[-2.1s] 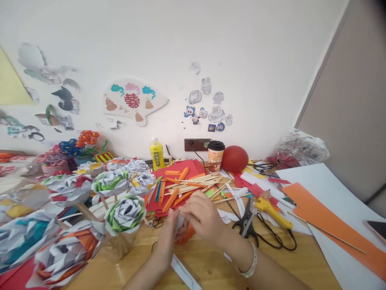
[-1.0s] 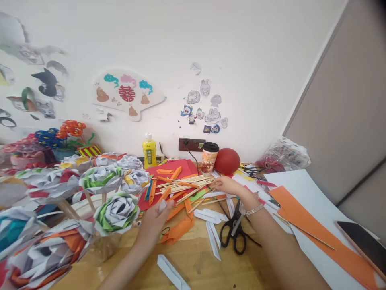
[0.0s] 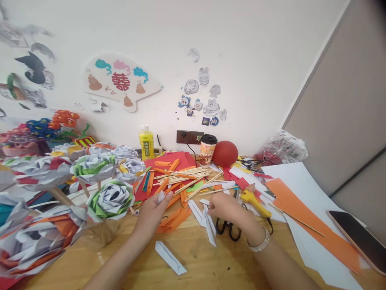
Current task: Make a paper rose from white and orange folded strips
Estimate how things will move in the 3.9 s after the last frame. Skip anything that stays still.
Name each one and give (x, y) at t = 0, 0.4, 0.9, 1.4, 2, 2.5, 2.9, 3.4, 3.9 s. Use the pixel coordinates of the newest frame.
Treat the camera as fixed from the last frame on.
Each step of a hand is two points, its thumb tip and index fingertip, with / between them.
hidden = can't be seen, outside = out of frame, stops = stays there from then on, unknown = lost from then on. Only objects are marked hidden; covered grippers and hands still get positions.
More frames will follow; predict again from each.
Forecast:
bundle of folded white and orange paper strips: (161, 197) (165, 200) (181, 211) (174, 206) (180, 211) (178, 208) stops
folded white paper strip: (197, 212) (197, 204) (184, 192) (180, 203) hidden hidden hidden hidden hidden
folded white paper strip: (210, 230) (215, 222) (194, 218) (194, 198) (185, 201) (184, 200) (184, 197) hidden hidden
left hand: (173, 193)/(159, 208) (177, 196)/(164, 210) (195, 215)/(189, 226) (183, 211)/(183, 213) (191, 216)/(187, 216) (190, 213)/(184, 211) (188, 211)/(183, 215) (188, 211)/(187, 207) (187, 210)/(187, 206)
right hand: (207, 211)/(212, 214) (211, 208)/(209, 211) (192, 201)/(193, 205) (194, 194)/(196, 199) (188, 201)/(191, 209) (188, 202)/(192, 209) (186, 202)/(188, 205) (185, 204)/(186, 197) (161, 186)/(153, 188)

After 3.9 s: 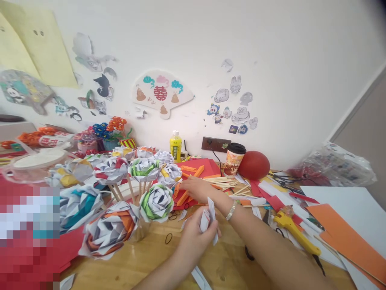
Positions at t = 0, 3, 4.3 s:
bundle of folded white and orange paper strips: (207, 219) hidden (198, 214)
folded orange paper strip: hidden (203, 198) (207, 207)
right hand: (188, 190)/(180, 191) (206, 208)/(206, 205) (214, 219)/(208, 206)

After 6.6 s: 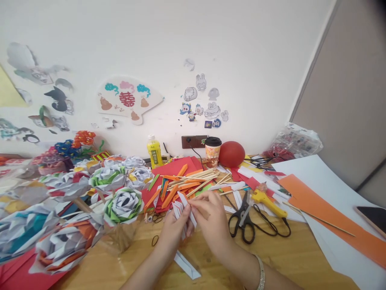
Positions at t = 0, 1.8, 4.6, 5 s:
bundle of folded white and orange paper strips: (183, 211) (160, 199) hidden (158, 197)
folded white paper strip: (229, 209) (229, 209) (212, 206) (214, 205)
left hand: (191, 205)/(191, 223) (167, 191)/(173, 200) unknown

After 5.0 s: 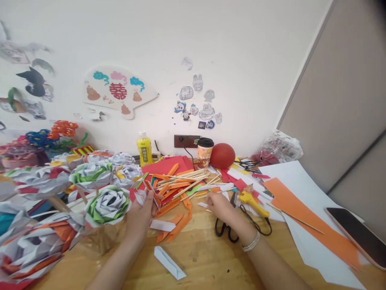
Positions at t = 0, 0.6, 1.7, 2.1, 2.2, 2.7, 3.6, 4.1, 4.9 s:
bundle of folded white and orange paper strips: (147, 197) (170, 206) (162, 206) (170, 209) (172, 210) (175, 213) (162, 209) (173, 217) (177, 215)
folded white paper strip: (204, 205) (186, 204) (187, 206) (185, 201) (182, 203) (179, 205) hidden hidden hidden
left hand: (154, 191)/(161, 196) (180, 204)/(180, 211) (176, 201)/(173, 213) (180, 203)/(178, 218) (182, 204)/(178, 222) (183, 205)/(182, 223) (167, 194)/(169, 200) (181, 203)/(183, 214) (188, 210)/(185, 222)
right hand: (210, 206)/(208, 206) (190, 208)/(188, 210) (188, 212)/(187, 215) (189, 206)/(184, 202) (188, 209)/(182, 206) (184, 210)/(180, 209) (201, 201)/(198, 205) (178, 246)/(178, 197) (186, 228)/(185, 192)

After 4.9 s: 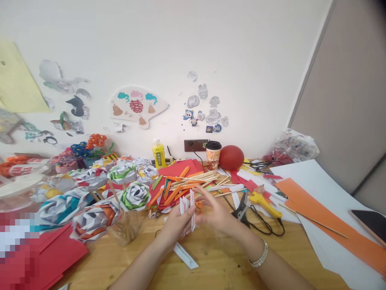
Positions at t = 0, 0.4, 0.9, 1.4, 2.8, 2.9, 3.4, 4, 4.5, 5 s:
bundle of folded white and orange paper strips: (188, 209) (193, 214) (186, 206) (190, 216) (193, 212) (193, 211) (192, 217) (193, 219) (195, 207) (194, 208)
left hand: (197, 205)/(196, 216) (204, 212)/(198, 224) (190, 199)/(196, 205) (192, 204)/(197, 201) (194, 209)/(194, 224) (192, 207)/(194, 223) (194, 204)/(196, 220) (197, 207)/(199, 218) (198, 208)/(201, 214) (197, 211)/(202, 204)
right hand: (195, 220)/(194, 189) (199, 203)/(197, 204) (202, 199)/(200, 202) (194, 206)/(195, 208) (193, 212)/(186, 202) (193, 211)/(186, 200) (195, 208)/(186, 197) (198, 207)/(189, 197) stops

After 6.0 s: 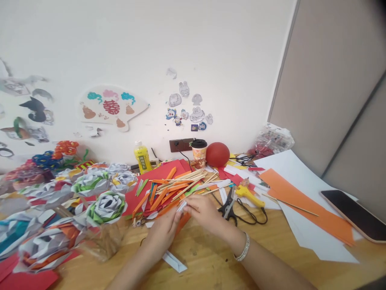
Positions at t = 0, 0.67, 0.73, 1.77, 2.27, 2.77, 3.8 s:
bundle of folded white and orange paper strips: (181, 209) (178, 203) (178, 202) (180, 203) (180, 204) (181, 204) (192, 220)
left hand: (182, 212)/(188, 211) (176, 209)/(175, 217) stops
right hand: (184, 206)/(186, 214) (233, 176)/(233, 168) (262, 174)/(265, 166) outside unknown

